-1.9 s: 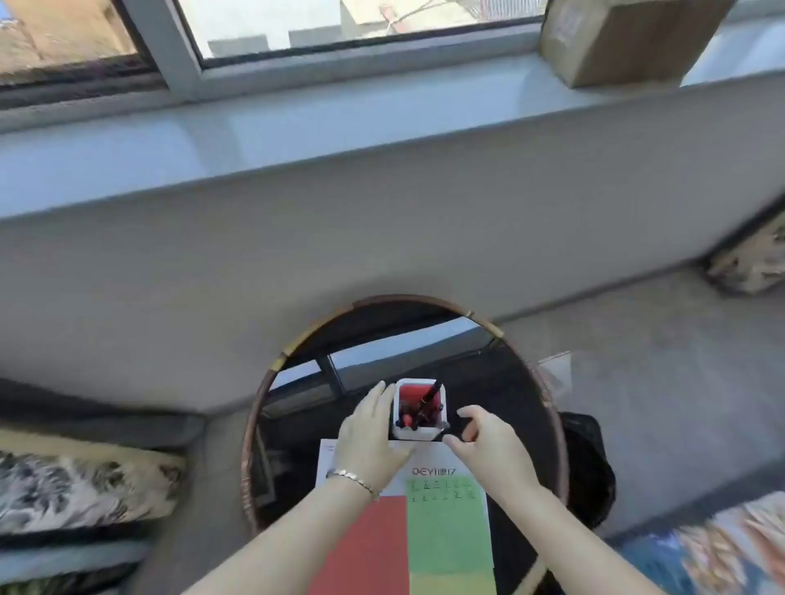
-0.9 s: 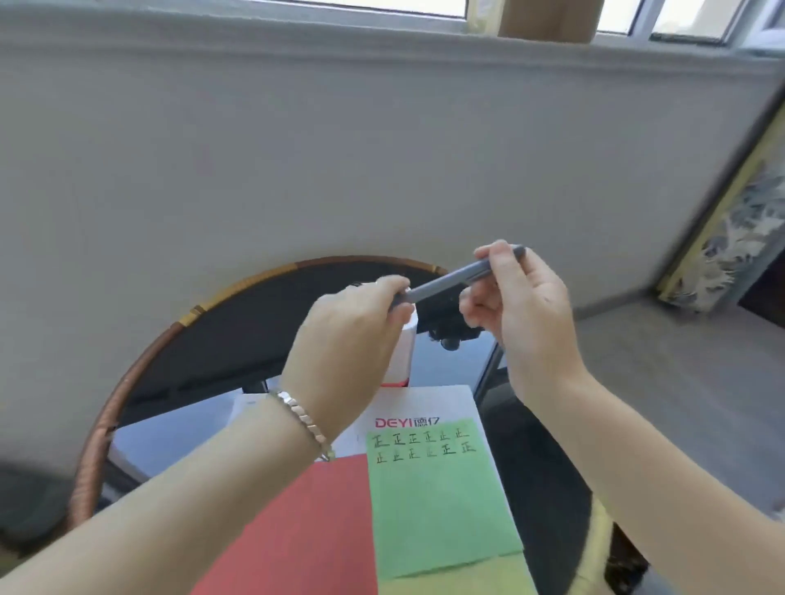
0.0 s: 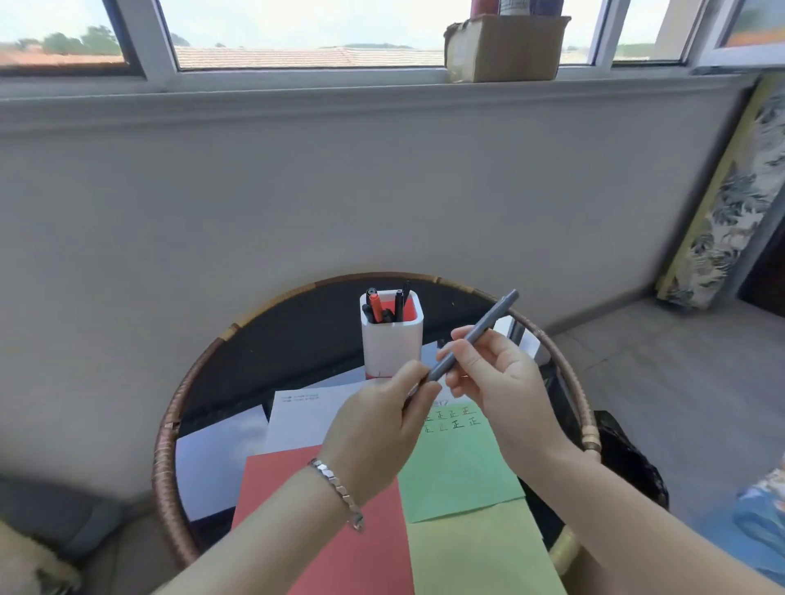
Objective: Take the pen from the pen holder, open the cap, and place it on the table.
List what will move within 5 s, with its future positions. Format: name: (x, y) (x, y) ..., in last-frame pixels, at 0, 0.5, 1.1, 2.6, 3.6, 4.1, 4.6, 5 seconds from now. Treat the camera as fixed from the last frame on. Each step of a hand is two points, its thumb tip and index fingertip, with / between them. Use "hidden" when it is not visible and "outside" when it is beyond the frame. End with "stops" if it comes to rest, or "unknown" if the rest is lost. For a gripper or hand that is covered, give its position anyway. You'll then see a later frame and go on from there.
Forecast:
gray pen: (471, 336) (553, 361) (545, 367) stops
gray pen cap: (418, 385) (485, 370) (534, 370) stops
slim black marker pen: hidden (397, 308) (397, 308) (432, 338) (480, 340) (526, 374) stops
slim black pen cap: hidden hidden hidden (383, 365) (410, 436) (454, 389) (516, 385) (517, 396)
left hand: (438, 377)/(434, 387) (487, 363)/(482, 367) (511, 363)/(508, 358) (430, 348)/(434, 335) (429, 398)/(435, 411) (460, 379)/(456, 381) (522, 377)/(506, 371) (380, 351)/(388, 346)
right hand: (453, 339)/(445, 337) (540, 364)/(546, 366) (524, 346)/(519, 341) (437, 338)/(433, 335) (468, 339)/(461, 364) (507, 363)/(512, 361) (528, 358)/(516, 359) (420, 298)/(416, 288)

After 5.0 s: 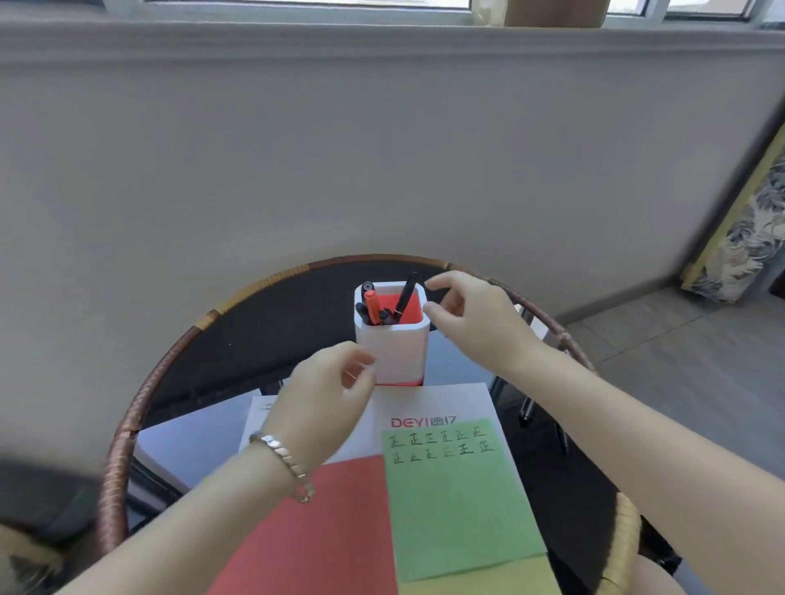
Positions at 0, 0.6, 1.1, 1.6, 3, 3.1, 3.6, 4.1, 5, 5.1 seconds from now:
slim black marker pen: (405, 298) (414, 275) (443, 316) (471, 345) (526, 372) (528, 371) hidden hidden hidden hidden
slim black pen cap: hidden hidden (391, 357) (426, 383) (514, 371) (518, 375) hidden hidden hidden hidden
red marker pen: (372, 305) (372, 305) (372, 305) (372, 305) (372, 305) (372, 305) (372, 305) (384, 285) (483, 333) (483, 342)
left hand: (376, 362)/(386, 356) (376, 336)/(379, 307) (436, 340)/(432, 330) (442, 379)/(445, 391) (516, 366)/(504, 363) (522, 372)/(508, 367) (358, 360)/(370, 350) (342, 351)/(356, 338) (448, 366)/(444, 360) (443, 371)/(458, 369)
right hand: (428, 297)/(424, 283) (428, 237)/(423, 235) (450, 343)/(438, 336) (439, 357)/(427, 363) (540, 354)/(528, 352) (547, 356)/(532, 351) (383, 314)/(379, 297) (386, 252)/(390, 265) (472, 328)/(453, 333) (464, 333)/(454, 350)

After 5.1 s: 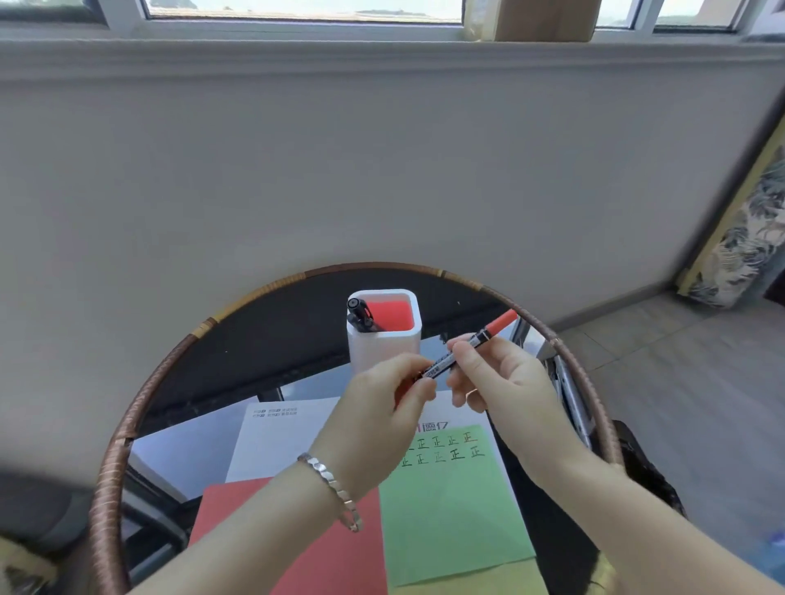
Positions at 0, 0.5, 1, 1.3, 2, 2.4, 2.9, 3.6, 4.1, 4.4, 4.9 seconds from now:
red marker pen: (466, 347) (460, 367) (504, 372) (490, 386) (490, 410) stops
red pen cap: (406, 386) (400, 413) (368, 408) (400, 405) (474, 406) stops
thick silver and black marker: (359, 314) (359, 314) (359, 314) (359, 314) (359, 314) (353, 305) (344, 266) (458, 334) (467, 342) (468, 345) (470, 371)
thick black marker cap: hidden hidden hidden hidden hidden hidden hidden (406, 371) (419, 382) (378, 383) (410, 398)
left hand: (432, 377)/(446, 374) (433, 392)/(444, 393) (384, 403)/(384, 386) (419, 404)/(420, 401) (456, 382)/(448, 369) (303, 363)/(313, 367) (367, 306)/(346, 253) (430, 367)/(437, 359) (446, 380)/(438, 389) (399, 372)/(399, 362) (418, 394)/(410, 393)
right hand: (451, 339)/(442, 356) (451, 358)/(435, 367) (495, 341)/(497, 322) (472, 357)/(475, 358) (473, 339)/(458, 336) (340, 299)/(339, 289) (376, 245)/(371, 230) (443, 327)/(442, 347) (459, 345)/(445, 350) (465, 322)/(470, 314) (454, 353)/(456, 340)

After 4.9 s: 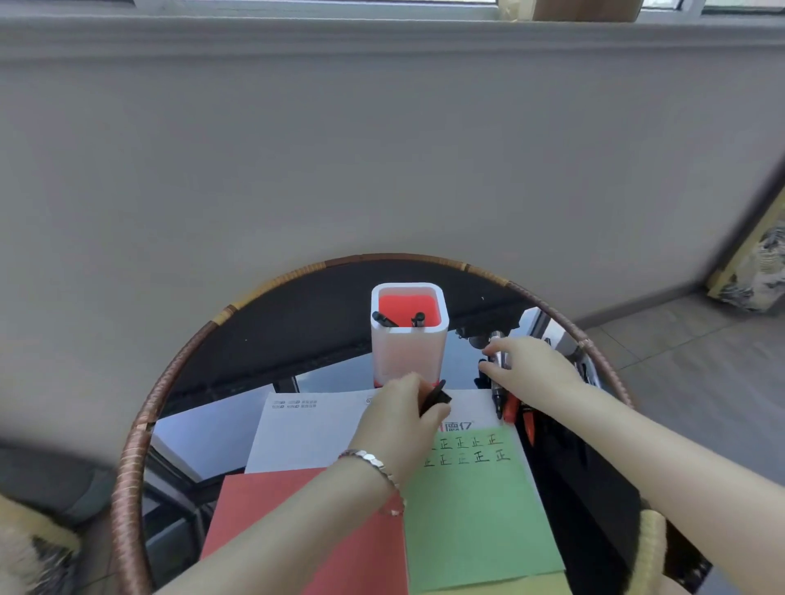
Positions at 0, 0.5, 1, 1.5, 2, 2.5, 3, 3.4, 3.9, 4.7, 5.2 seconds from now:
thick black marker cap: (434, 397) (467, 392) stops
slim black marker pen: (418, 319) (418, 319) (411, 287) (412, 315) (480, 346) (505, 338) (461, 369) (470, 368) (458, 376) stops
slim black pen cap: hidden hidden hidden (373, 331) (437, 372) (404, 387) (377, 400) (441, 387) (428, 396) stops
slim black marker pen: (384, 320) (384, 320) (384, 320) (384, 320) (384, 320) (384, 320) (384, 320) (384, 320) (384, 320) (390, 339) (415, 390)
slim black pen cap: hidden hidden hidden hidden hidden hidden hidden hidden hidden (357, 348) (365, 406)
left hand: (443, 393)/(434, 391) (476, 390)/(462, 370) (389, 343)/(387, 301) (413, 320)/(422, 308) (439, 371)/(433, 384) (415, 370)/(417, 378) (382, 393)/(380, 395) (444, 390)/(431, 389) (386, 369)/(392, 368) (385, 348)/(387, 338) (400, 407)/(396, 396)
right hand: (479, 351)/(481, 338) (462, 336)/(457, 310) (420, 266)/(414, 255) (433, 328)/(428, 325) (444, 345)/(439, 364) (496, 319)/(483, 335) (445, 347)/(452, 352) (482, 360)/(473, 367) (404, 326)/(407, 297) (399, 352)/(391, 332) (406, 367)/(405, 383)

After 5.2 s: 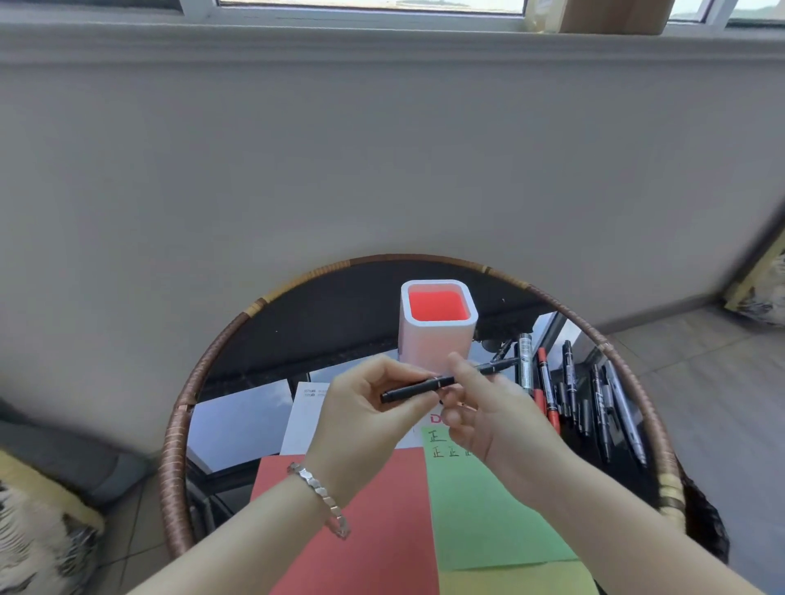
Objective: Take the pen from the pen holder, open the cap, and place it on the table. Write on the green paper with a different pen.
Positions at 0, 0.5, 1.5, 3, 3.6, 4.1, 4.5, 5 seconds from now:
slim black marker pen: (451, 379) (489, 397) (543, 384) (506, 440) stops
slim black pen cap: (402, 393) (431, 419) (351, 393) (336, 402) stops
left hand: (435, 394)/(433, 384) (439, 415)/(446, 431) (337, 403)/(348, 405) (436, 528)/(447, 508) stops
right hand: (441, 358)/(438, 373) (447, 391)/(449, 415) (517, 367)/(506, 387) (450, 422)/(458, 459) (447, 428)/(455, 462) (453, 433)/(462, 465) (455, 431)/(466, 464) (450, 437)/(463, 468)

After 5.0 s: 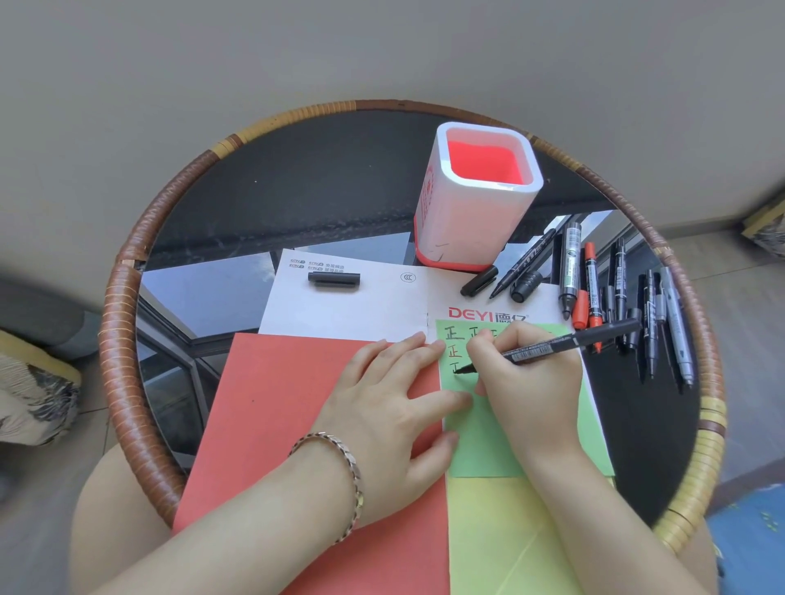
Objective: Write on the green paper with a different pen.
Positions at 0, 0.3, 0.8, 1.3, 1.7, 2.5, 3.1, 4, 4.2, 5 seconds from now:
slim black marker pen: (525, 261) (525, 261) (525, 261) (525, 261) (525, 261) (516, 272) (575, 319) (590, 355) (580, 353) (577, 353)
slim black marker pen: (548, 347) (548, 346) (600, 357) (565, 283) (426, 265) (406, 258) stops
right hand: (477, 335)/(487, 371) (482, 338)/(489, 369) (516, 302)/(532, 324) (596, 328)/(606, 305) (437, 268)/(438, 257) (542, 254)/(509, 246) (557, 313)/(528, 274) (513, 329)/(531, 368) (502, 329)/(515, 365) (502, 335)/(518, 366)

